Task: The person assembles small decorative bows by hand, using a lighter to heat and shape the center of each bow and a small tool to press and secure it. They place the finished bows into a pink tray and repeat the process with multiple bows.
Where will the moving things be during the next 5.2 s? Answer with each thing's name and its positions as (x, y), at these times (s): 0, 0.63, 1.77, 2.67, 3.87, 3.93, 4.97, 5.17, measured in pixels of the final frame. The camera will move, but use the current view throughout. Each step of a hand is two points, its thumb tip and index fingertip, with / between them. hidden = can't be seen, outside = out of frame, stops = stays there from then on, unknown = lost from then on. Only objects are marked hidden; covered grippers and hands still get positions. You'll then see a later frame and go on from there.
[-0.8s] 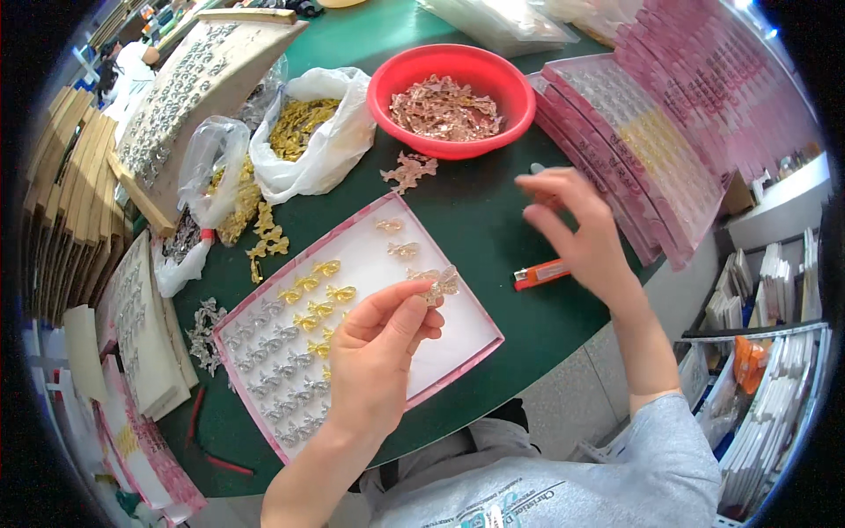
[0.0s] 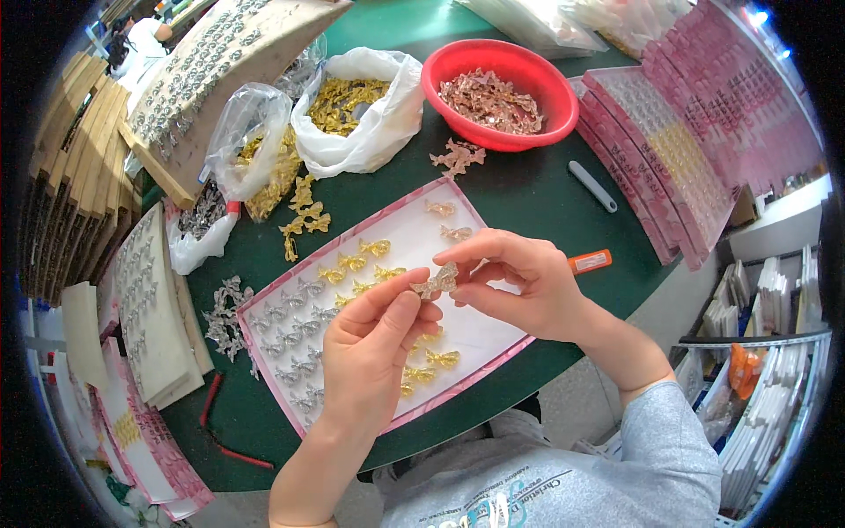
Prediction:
rose-gold bow clip: (436, 282) (435, 278) (434, 277) (436, 277) (490, 293) stops
left hand: (406, 297)/(417, 273) (419, 301)/(418, 266) (419, 299)/(419, 264) (423, 301)/(421, 265) (505, 411)/(525, 386) (505, 411)/(524, 385) (514, 416)/(530, 387) (490, 405)/(503, 384)
right hand: (464, 292)/(444, 256) (460, 290)/(444, 252) (458, 288)/(444, 252) (459, 289)/(446, 256) (523, 314)/(512, 293) (528, 318)/(515, 297) (532, 128)/(534, 111) (502, 106)/(501, 99)

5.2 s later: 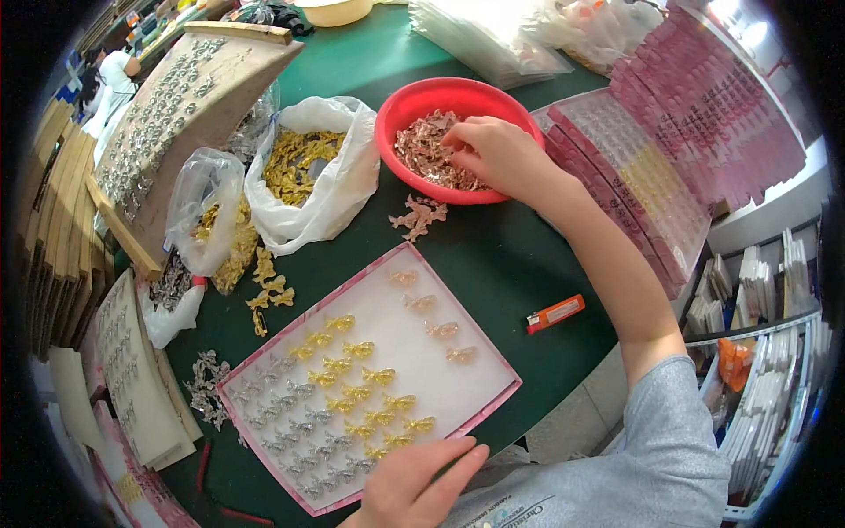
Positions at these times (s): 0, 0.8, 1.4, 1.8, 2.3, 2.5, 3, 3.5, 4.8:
rose-gold bow clip: hidden (411, 350) (390, 354) (392, 362) (391, 360) (392, 360) (391, 356) (390, 356) (410, 391)
left hand: (468, 470)/(478, 454) (409, 371)/(395, 318) (380, 373)/(372, 337) (382, 379)/(373, 343) (381, 378)/(372, 345) stops
right hand: (460, 152)/(459, 143) (428, 339)/(416, 326) (416, 346)/(409, 342) (418, 352)/(410, 351) (418, 351)/(411, 347) (417, 350)/(410, 346) (419, 339)/(406, 341) (421, 335)/(401, 339) (445, 397)/(427, 381)

